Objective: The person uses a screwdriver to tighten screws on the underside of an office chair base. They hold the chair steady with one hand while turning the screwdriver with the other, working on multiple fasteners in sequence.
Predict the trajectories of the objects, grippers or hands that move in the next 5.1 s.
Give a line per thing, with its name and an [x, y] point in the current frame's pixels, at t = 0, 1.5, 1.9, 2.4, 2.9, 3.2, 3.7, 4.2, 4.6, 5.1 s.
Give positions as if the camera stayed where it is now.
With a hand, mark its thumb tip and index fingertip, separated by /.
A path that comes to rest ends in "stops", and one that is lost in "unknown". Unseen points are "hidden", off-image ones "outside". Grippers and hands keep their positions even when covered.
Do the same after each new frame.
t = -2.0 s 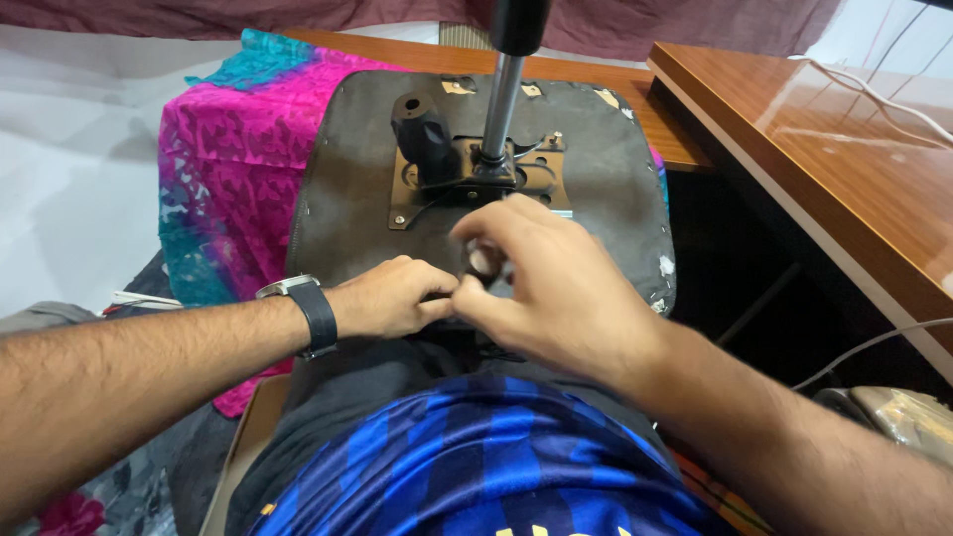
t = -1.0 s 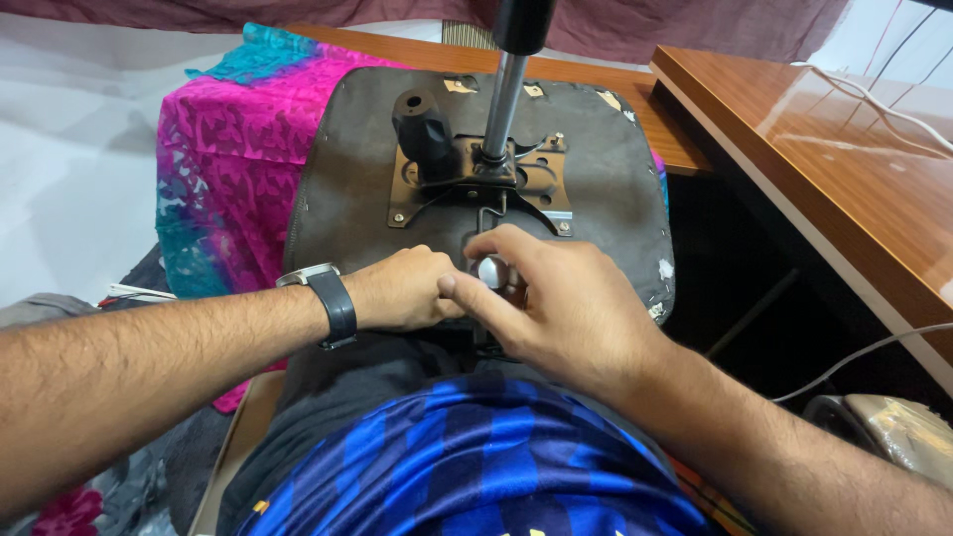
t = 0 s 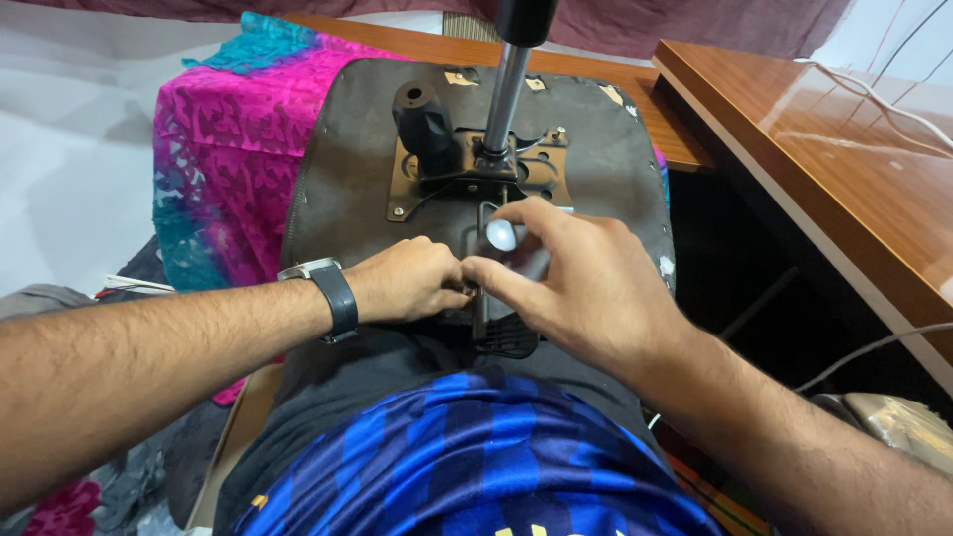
dark-handled screwdriver with silver cap: [494, 250] [495, 269] [506, 265] [510, 260] [523, 268] [523, 246] [432, 154] [408, 139] [404, 147] [403, 150]
left hand: [465, 304]/[465, 294] [464, 304]/[464, 297] [463, 309]/[464, 293] [451, 299]/[476, 290] [453, 300]/[460, 283] [460, 280]/[459, 269] [395, 207]/[403, 196] [398, 211]/[403, 198] [405, 205]/[403, 202] [401, 204]/[395, 205]
right hand: [486, 275]/[506, 238] [474, 290]/[462, 247] [475, 262]/[553, 292] [493, 267]/[511, 244] [493, 255]/[518, 250] [513, 242]/[517, 243] [422, 169]/[440, 128] [390, 155]/[405, 110] [385, 159]/[397, 124] [385, 164]/[398, 126]

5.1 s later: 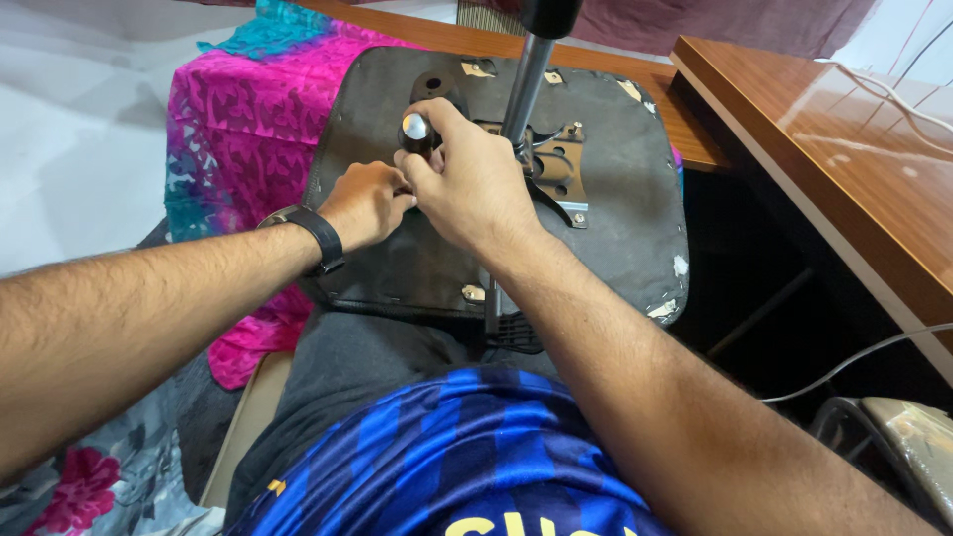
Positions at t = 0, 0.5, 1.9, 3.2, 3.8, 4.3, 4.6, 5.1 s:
dark-handled screwdriver with silver cap: [418, 144] [444, 134] [404, 130] [404, 139] [398, 131] [407, 126] stops
left hand: [413, 199]/[407, 200] [399, 198]/[414, 185] [405, 203]/[405, 196] [416, 189]/[410, 179] [415, 190]/[414, 180] [406, 193]/[406, 181] [413, 187]/[411, 179] [415, 203]/[409, 193]
right hand: [402, 158]/[416, 121] [434, 139]/[450, 109] [387, 122]/[392, 87] [368, 124]/[402, 115] [368, 125]/[395, 94] [396, 118]/[390, 84] [389, 107]/[408, 79] [395, 115]/[404, 78]

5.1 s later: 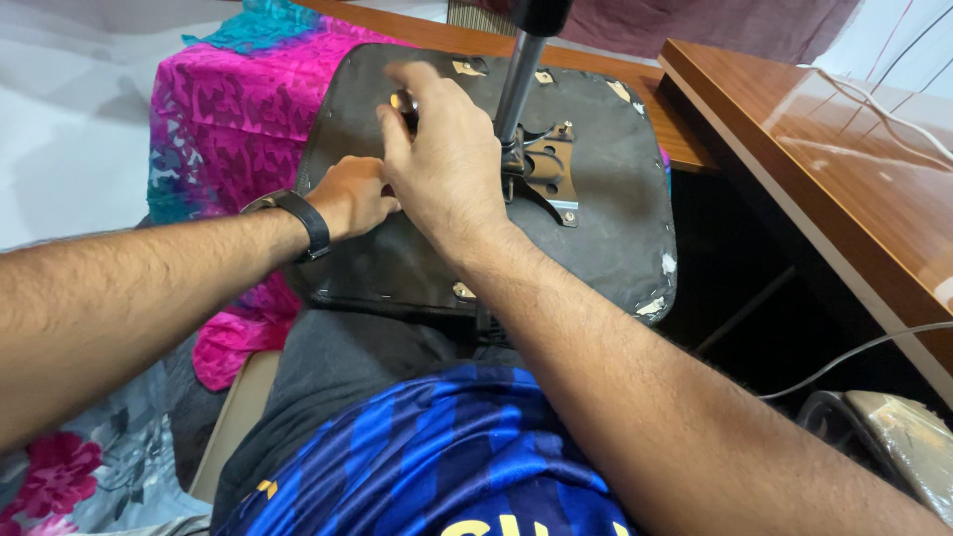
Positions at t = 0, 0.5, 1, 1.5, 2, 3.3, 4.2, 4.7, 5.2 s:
dark-handled screwdriver with silver cap: [402, 119] [402, 122] [392, 120] [390, 122] [388, 115] [405, 123] [406, 140] [413, 129] [419, 132]
left hand: [405, 200]/[399, 190] [410, 193]/[412, 182] [420, 193]/[418, 178] [409, 199]/[412, 180] [407, 188]/[411, 190] [410, 185]/[421, 163] [412, 190]/[420, 170] [414, 192]/[408, 180] [409, 194]/[410, 189]
right hand: [385, 110]/[394, 73] [379, 115]/[387, 90] [372, 123]/[381, 92] [365, 118]/[380, 83] [371, 115]/[397, 95] [385, 116]/[427, 101] [372, 128]/[394, 103] [396, 130]/[393, 94] [387, 118]/[404, 100]

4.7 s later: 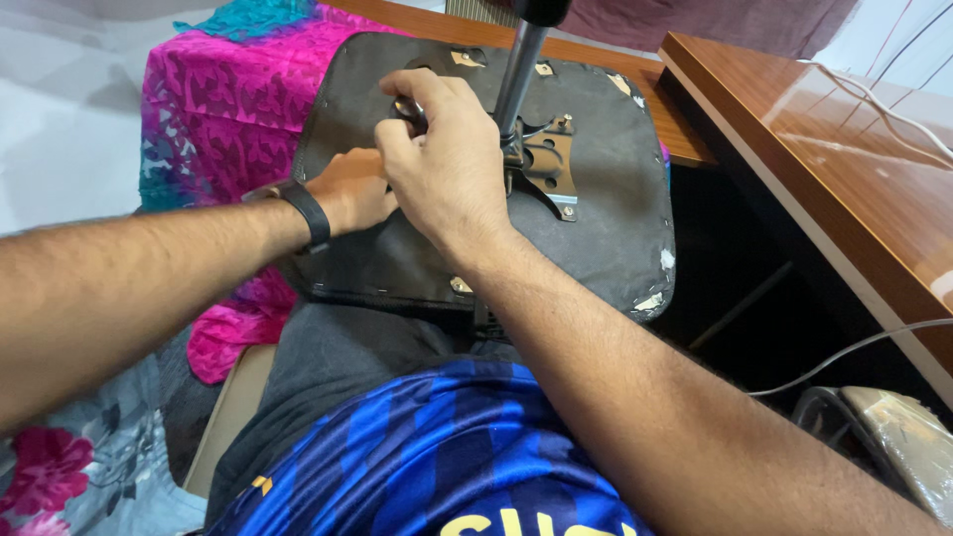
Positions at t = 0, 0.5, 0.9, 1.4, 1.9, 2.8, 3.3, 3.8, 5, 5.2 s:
right hand: [393, 123]/[390, 86] [384, 111]/[401, 92] [389, 120]/[397, 75] [378, 116]/[389, 93] [366, 116]/[389, 84] [384, 111]/[415, 85] [399, 120]/[401, 77] [386, 115]/[405, 88] [381, 124]/[392, 97] [380, 114]/[403, 85]

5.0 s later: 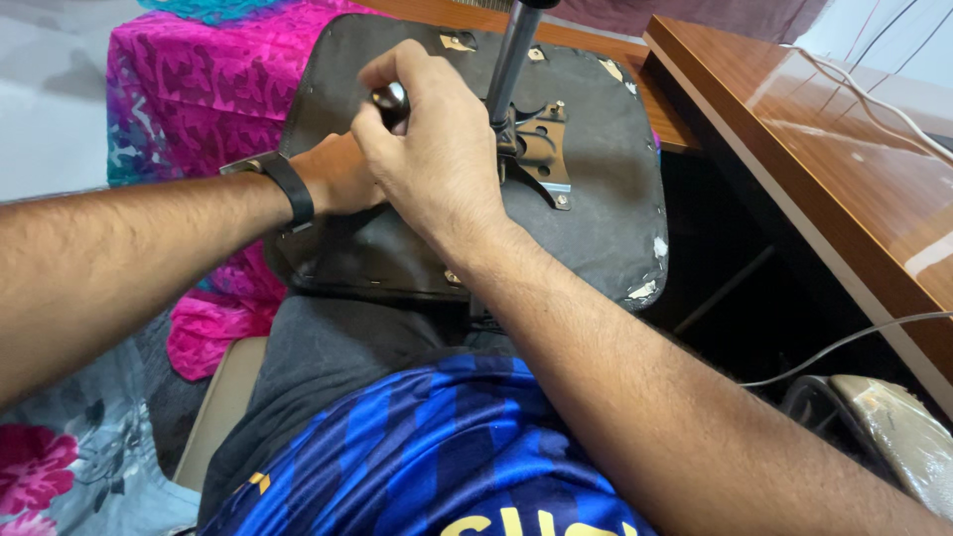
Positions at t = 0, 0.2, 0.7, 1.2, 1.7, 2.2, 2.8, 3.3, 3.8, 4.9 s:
left hand: [408, 180]/[404, 169] [407, 188]/[405, 165] [408, 182]/[406, 166] [400, 181]/[396, 173] [398, 178]/[405, 179] [400, 177]/[394, 174] [407, 176]/[400, 175] [403, 178]/[401, 176] [400, 185]/[391, 177] [396, 178]/[379, 179]
right hand: [368, 108]/[379, 80] [367, 97]/[390, 67] [373, 113]/[374, 78] [373, 99]/[392, 76] [367, 109]/[375, 94] [383, 111]/[387, 73] [378, 101]/[403, 62] [381, 113]/[389, 80] [380, 102]/[382, 59] [382, 96]/[394, 61]

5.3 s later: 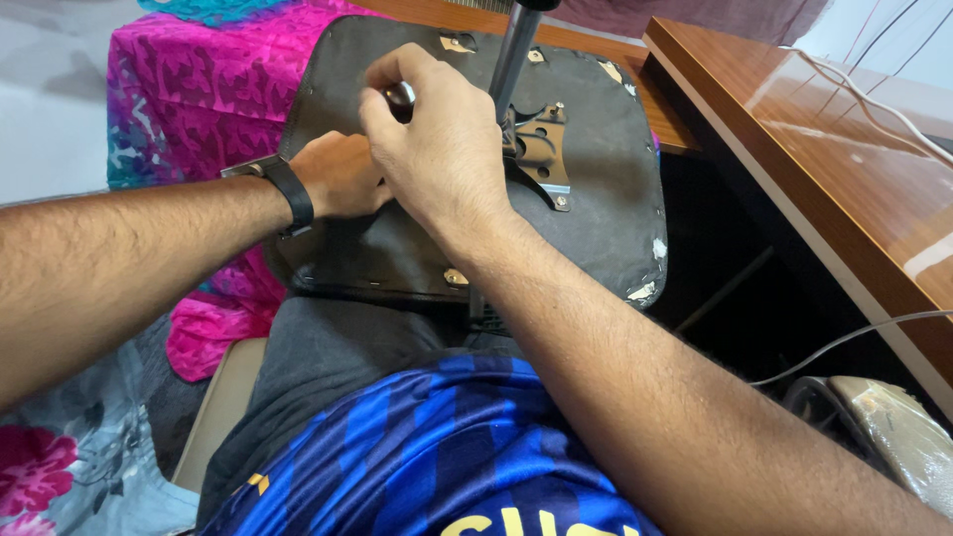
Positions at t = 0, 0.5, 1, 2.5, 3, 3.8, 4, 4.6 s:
dark-handled screwdriver with silver cap: [399, 110] [393, 110] [397, 111] [399, 112] [388, 113] [387, 121] [392, 139] [380, 126]
right hand: [369, 91]/[377, 77] [374, 111]/[376, 76] [369, 95]/[385, 61] [373, 97]/[382, 76] [375, 110]/[372, 79] [360, 111]/[405, 85] [340, 108]/[382, 118] [341, 126]/[400, 119]

